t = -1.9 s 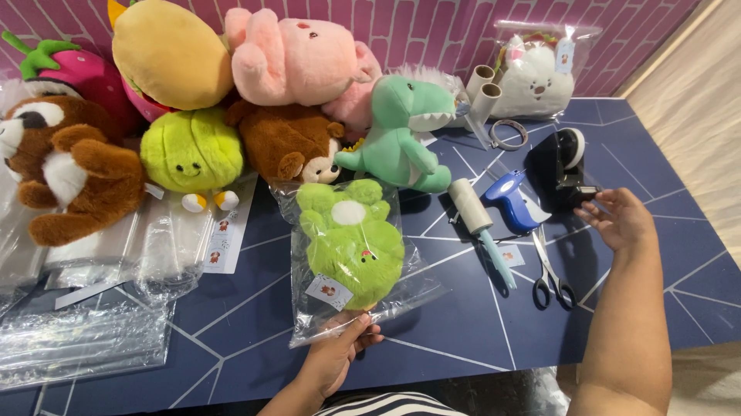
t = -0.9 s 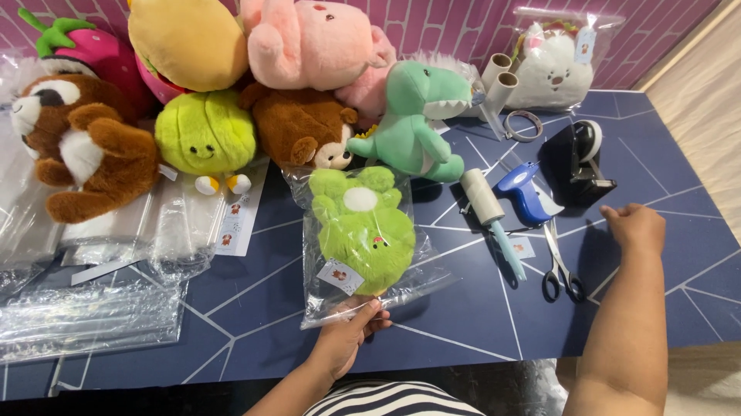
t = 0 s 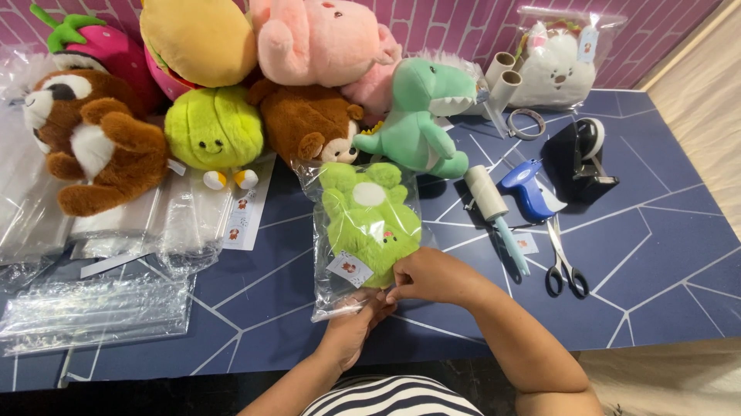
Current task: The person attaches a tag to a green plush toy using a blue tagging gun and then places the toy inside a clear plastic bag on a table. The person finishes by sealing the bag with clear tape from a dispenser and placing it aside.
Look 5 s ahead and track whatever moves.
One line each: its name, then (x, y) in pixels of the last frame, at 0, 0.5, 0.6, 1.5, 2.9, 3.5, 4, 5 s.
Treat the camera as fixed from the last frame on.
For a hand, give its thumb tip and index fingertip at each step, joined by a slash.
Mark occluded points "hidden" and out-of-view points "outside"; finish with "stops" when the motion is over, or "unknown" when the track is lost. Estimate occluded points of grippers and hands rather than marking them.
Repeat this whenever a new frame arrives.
green plush toy in clear plastic bag: (370, 231) (369, 229) (369, 229) (367, 228) (377, 231) (397, 232) (398, 256) (368, 216)
left hand: (383, 293)/(387, 296) (379, 294)/(384, 296) (378, 296)/(384, 295) (377, 294)/(382, 292) (390, 294)/(403, 294) (364, 378)/(382, 323) (327, 286)/(303, 179) (321, 230)/(292, 182)
right hand: (388, 300)/(411, 292) (389, 294)/(412, 291) (388, 295)/(415, 290) (392, 289)/(415, 284) (433, 306)/(404, 320) (453, 254)/(447, 250) (407, 200)/(417, 205) (396, 248)/(409, 201)

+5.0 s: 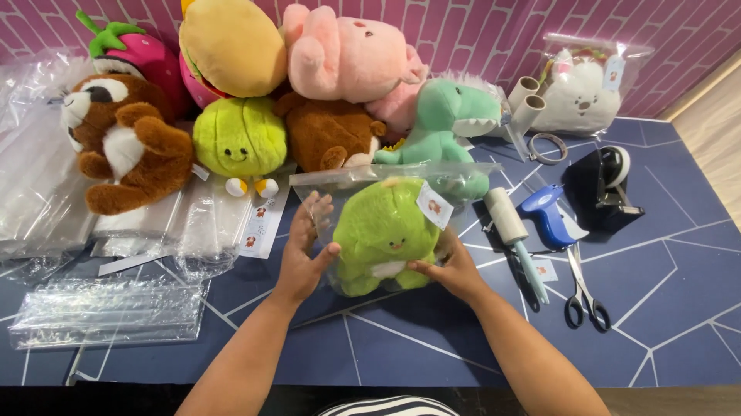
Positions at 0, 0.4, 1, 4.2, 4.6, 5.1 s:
green plush toy in clear plastic bag: (387, 233) (383, 228) (386, 227) (678, 87) stops
left hand: (340, 245)/(314, 195) (352, 256)/(336, 206) (349, 259)/(347, 210) (347, 301)/(350, 296) (378, 322)/(365, 290) (375, 278)/(375, 266)
right hand: (411, 267)/(427, 220) (411, 258)/(423, 223) (403, 264)/(416, 224) (623, 123)/(627, 114) (659, 127)/(653, 117) (422, 256)/(415, 247)

